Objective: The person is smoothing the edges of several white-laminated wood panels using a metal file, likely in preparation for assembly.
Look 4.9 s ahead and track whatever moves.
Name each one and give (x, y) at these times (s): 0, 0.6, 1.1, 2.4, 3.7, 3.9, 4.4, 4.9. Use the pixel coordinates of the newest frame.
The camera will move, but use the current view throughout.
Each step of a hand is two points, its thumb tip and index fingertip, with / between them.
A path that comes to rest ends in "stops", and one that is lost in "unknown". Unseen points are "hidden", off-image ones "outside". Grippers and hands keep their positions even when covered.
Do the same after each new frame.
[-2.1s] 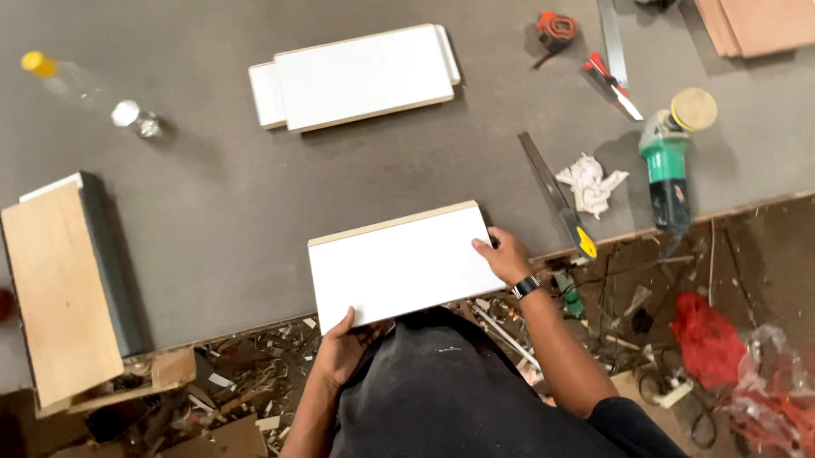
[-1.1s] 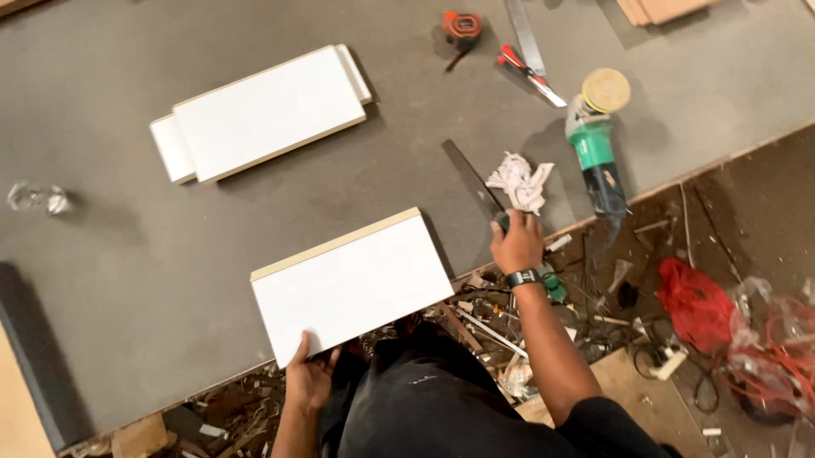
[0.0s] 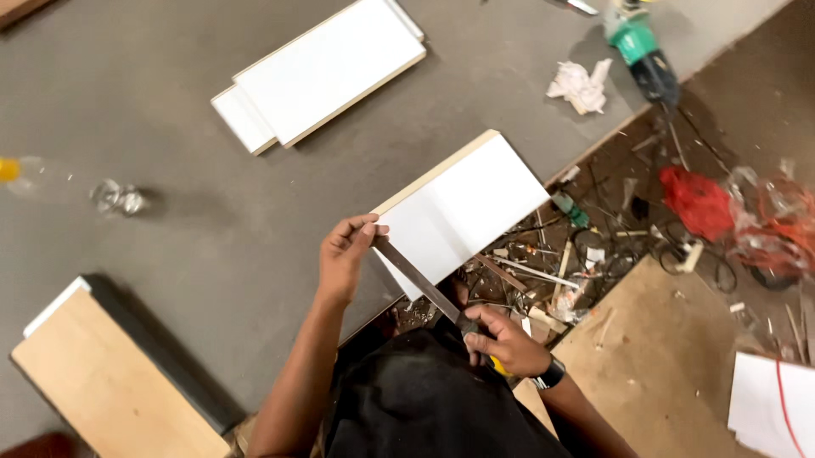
white-laminated wood panel with a bare wood back: (458, 212) (458, 212) (458, 212) (457, 207) (461, 201) stops
metal file with black and yellow handle: (438, 300) (509, 330) (494, 321) (477, 284) (459, 275) (462, 265) (447, 271) (442, 266)
left hand: (379, 231)/(379, 219) (491, 319)/(491, 294) (445, 216)/(447, 219) (447, 262)/(471, 240) (447, 255)/(471, 236) (447, 250)/(468, 230) (447, 253)/(464, 238) (450, 253)/(457, 237)
right hand: (470, 331)/(465, 319) (502, 370)/(496, 366) (484, 367)/(482, 379) (480, 318)/(479, 293) (457, 315)/(463, 292) (462, 312)/(468, 287) (443, 314)/(452, 292) (438, 316)/(449, 294)

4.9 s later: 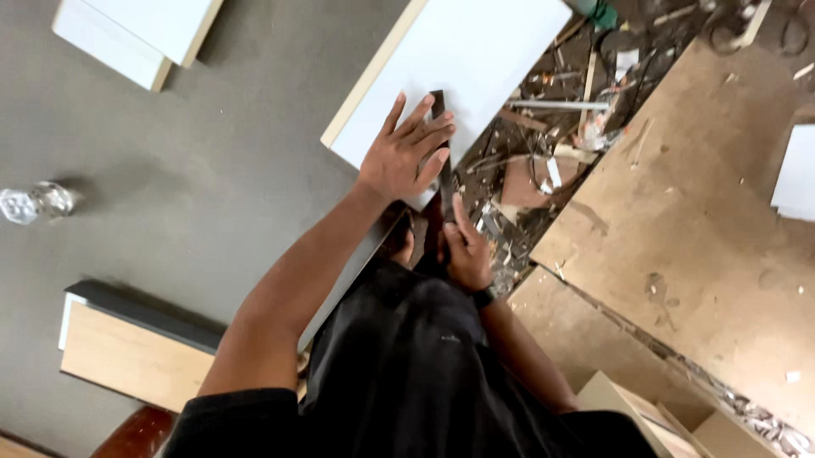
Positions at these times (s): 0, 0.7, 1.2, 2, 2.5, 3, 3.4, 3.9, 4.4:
white-laminated wood panel with a bare wood back: (446, 70) (441, 83) (445, 86) (442, 94) (449, 79) (447, 89) (451, 92) (447, 85) (445, 89)
metal file with black and yellow handle: (446, 181) (443, 204) (434, 201) (425, 206) (411, 187) (539, 216) (475, 211) (487, 204) (506, 183)
left hand: (451, 157)/(456, 130) (448, 168)/(447, 156) (444, 161)/(438, 160) (434, 164)/(427, 165) (431, 158)/(427, 156) (455, 244)/(456, 183) (381, 108)/(363, 95) (456, 58)/(422, 0) (446, 66)/(431, 19)
right hand: (457, 231)/(464, 200) (440, 241)/(449, 212) (437, 247)/(445, 216) (434, 244)/(443, 217) (423, 241)/(430, 215) (529, 260)/(526, 244) (509, 247)/(499, 224) (530, 223)/(507, 201) (531, 188)/(517, 178)

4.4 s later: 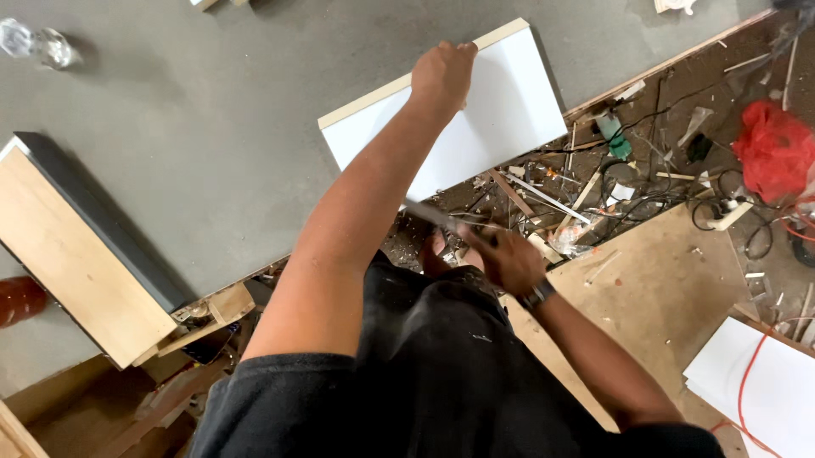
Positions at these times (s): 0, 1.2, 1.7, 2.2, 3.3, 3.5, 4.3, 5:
metal file with black and yellow handle: (453, 226) (487, 217) (486, 200) (507, 163) (536, 133) (543, 150) (561, 121) (642, 195)
left hand: (455, 104)/(461, 60) (456, 104)/(478, 39) (507, 84)/(476, 37) (504, 86)/(489, 41) (502, 83)/(490, 33) (501, 83)/(491, 37) (498, 87)/(494, 36) (542, 139)/(503, 91)
right hand: (474, 241)/(461, 226) (531, 231)/(507, 216) (530, 222)/(507, 211) (536, 195)/(525, 169) (588, 157)/(557, 140) (590, 163)/(561, 155) (605, 146)/(573, 126) (628, 236)/(638, 212)

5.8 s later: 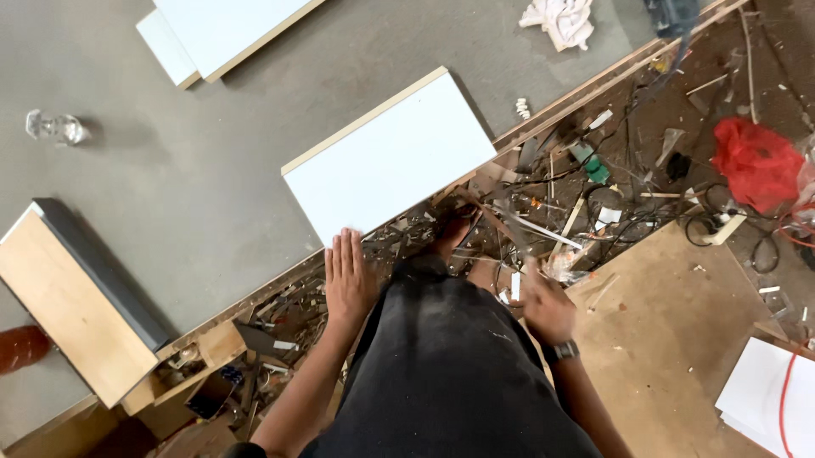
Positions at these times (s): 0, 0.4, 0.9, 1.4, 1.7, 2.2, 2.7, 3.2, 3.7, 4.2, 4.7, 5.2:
white-laminated wood panel with a bare wood back: (388, 159) (388, 159) (385, 161) (359, 134) (262, 29) (362, 167) (361, 172) (357, 167) (349, 166) stops
metal file with black and yellow handle: (520, 244) (452, 182) (541, 196) (591, 232) (575, 214) (565, 230) (503, 242) (396, 242) (373, 242) (358, 224) (351, 227) (337, 231)
left hand: (380, 265)/(358, 232) (369, 271)/(341, 241) (418, 219)/(410, 175) (363, 141)/(368, 110) (257, 78)/(246, 87) (358, 207)/(359, 206) (360, 249)/(346, 209) (347, 222)/(353, 188) (339, 220)/(364, 197) (338, 215)/(364, 193) (335, 213)/(356, 185) (334, 218)/(357, 201)
right hand: (530, 273)/(531, 252) (479, 217)/(458, 194) (518, 225)/(537, 215) (567, 264)/(576, 261) (561, 251)/(566, 250) (549, 264)/(560, 257) (495, 277)/(501, 273) (404, 281)/(409, 262) (375, 283)/(379, 255) (356, 269)/(364, 244) (349, 271)/(357, 244) (339, 275)/(352, 252)

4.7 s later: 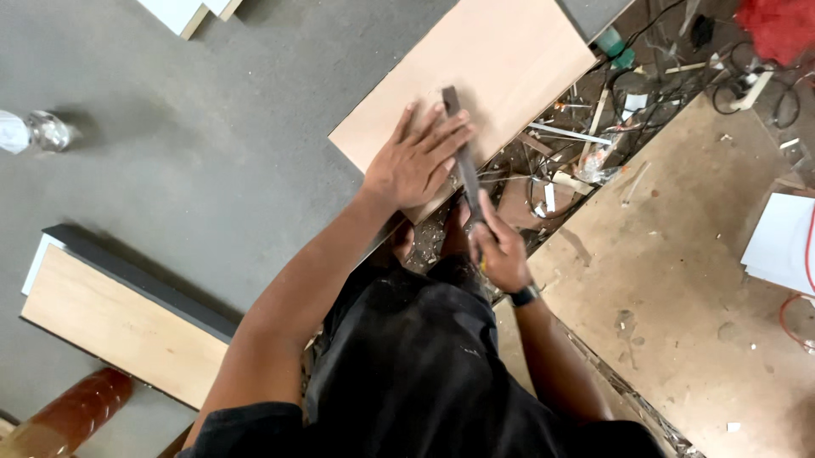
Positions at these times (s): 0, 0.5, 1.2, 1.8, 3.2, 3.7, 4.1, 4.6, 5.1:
metal file with black and yellow handle: (467, 176) (451, 183) (443, 196) (435, 209) (517, 210) (463, 218) (472, 185) (465, 167) (511, 174)
left hand: (451, 162)/(468, 122) (456, 168)/(469, 141) (453, 178)/(467, 163) (455, 182)/(455, 151) (445, 248)/(446, 179) (458, 87)/(418, 16) (492, 53)/(454, 16) stops
right hand: (477, 226)/(481, 193) (460, 234)/(468, 204) (434, 242)/(448, 213) (424, 250)/(435, 220) (506, 257)/(512, 234) (501, 253)/(485, 227) (515, 211)/(479, 192) (526, 181)/(486, 171) (556, 174)/(533, 166)

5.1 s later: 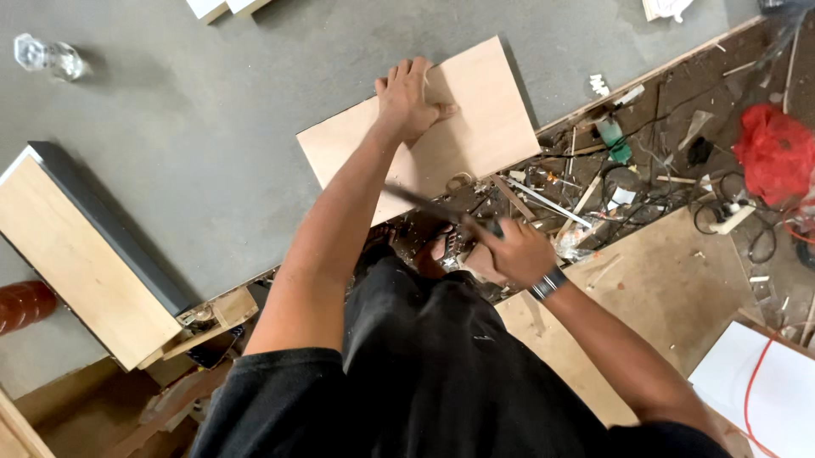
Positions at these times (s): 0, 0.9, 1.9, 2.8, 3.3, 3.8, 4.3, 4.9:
metal file with black and yellow handle: (448, 214) (488, 200) (513, 189) (517, 149) (520, 153) (671, 191) (677, 234) (581, 210)
left hand: (454, 108)/(431, 68) (459, 100)/(434, 66) (491, 98)/(472, 53) (494, 100)/(480, 46) (491, 101)/(473, 51) (384, 162)/(338, 133) (628, 222)/(651, 176) (443, 240)/(418, 194)
right hand: (489, 226)/(466, 212) (549, 213)/(513, 207) (566, 190)/(529, 184) (563, 178)/(540, 164) (566, 178)/(538, 164) (644, 236)/(658, 214) (662, 280)/(676, 259) (582, 255)/(590, 234)

